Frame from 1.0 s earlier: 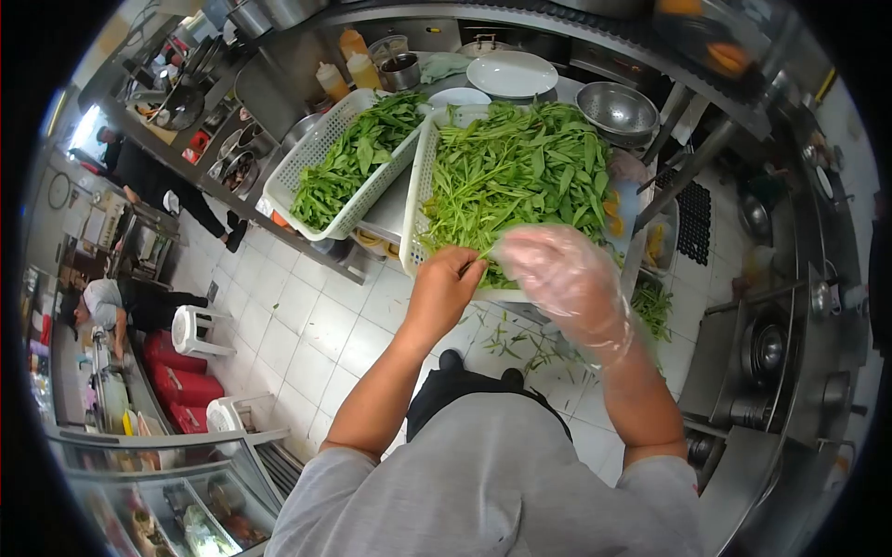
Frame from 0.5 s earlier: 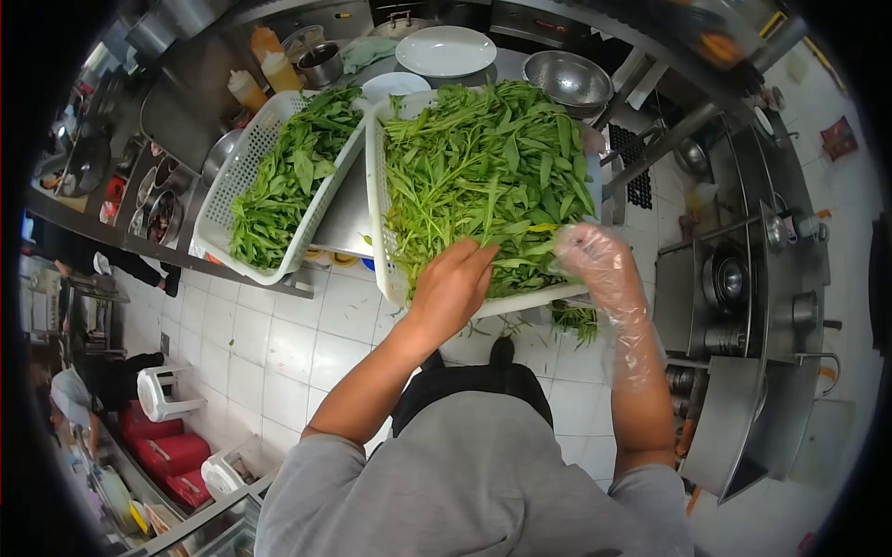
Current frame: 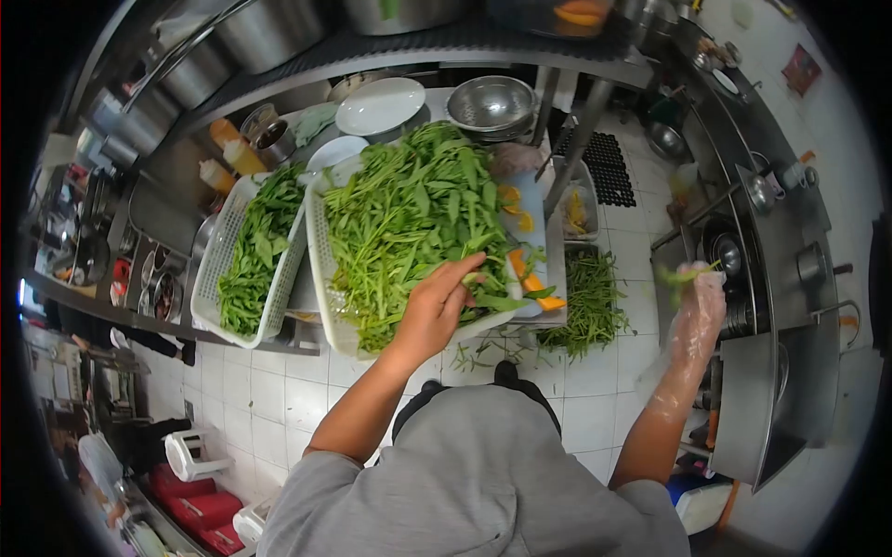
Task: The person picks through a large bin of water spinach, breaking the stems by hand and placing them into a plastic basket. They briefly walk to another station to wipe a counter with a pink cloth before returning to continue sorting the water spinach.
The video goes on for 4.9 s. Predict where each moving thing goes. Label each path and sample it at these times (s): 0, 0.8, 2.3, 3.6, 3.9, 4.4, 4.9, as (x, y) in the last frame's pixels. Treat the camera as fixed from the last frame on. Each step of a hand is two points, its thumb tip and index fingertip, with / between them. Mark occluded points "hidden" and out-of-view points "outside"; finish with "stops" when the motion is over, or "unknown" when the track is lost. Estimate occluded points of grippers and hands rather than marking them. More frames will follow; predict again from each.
small water spinach sprig: (686, 277) hidden (652, 330) hidden hidden hidden hidden
leafy water spinach stalk: hidden hidden hidden (417, 257) (429, 252) (425, 292) (699, 247)
left hand: (464, 280)/(480, 252) (513, 262)/(515, 229) (366, 241)/(363, 234) (399, 288)/(397, 275) (401, 287)/(403, 292) (421, 299)/(431, 313) (527, 266)/(524, 252)
right hand: (698, 273)/(694, 262) (527, 274)/(518, 255) (676, 269)/(674, 282) (478, 201)/(473, 204) (485, 233)/(480, 225) (446, 307)/(438, 293) (754, 271)/(750, 248)

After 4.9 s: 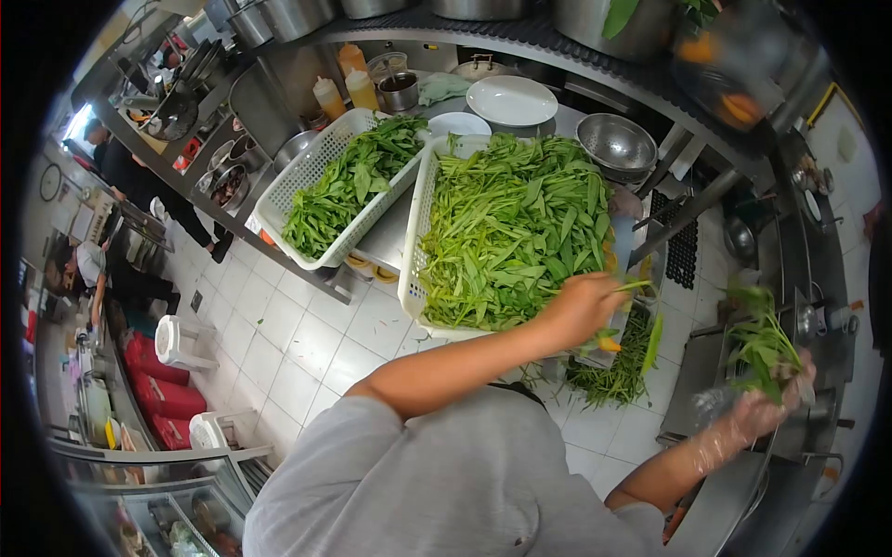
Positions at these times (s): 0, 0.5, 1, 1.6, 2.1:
leafy water spinach stalk: (760, 341) (708, 442) (650, 374) hidden hidden
leafy water spinach stalk: hidden (485, 179) (480, 165) (532, 262) (697, 296)
left hand: (624, 301)/(624, 288) (482, 193)/(478, 186) (436, 182)/(439, 185) (512, 263)/(511, 254) (521, 256)/(517, 253)
right hand: (793, 377)/(796, 357) (758, 404)/(746, 403) (674, 324)/(665, 317) (555, 268)/(553, 252) (714, 241)/(705, 238)

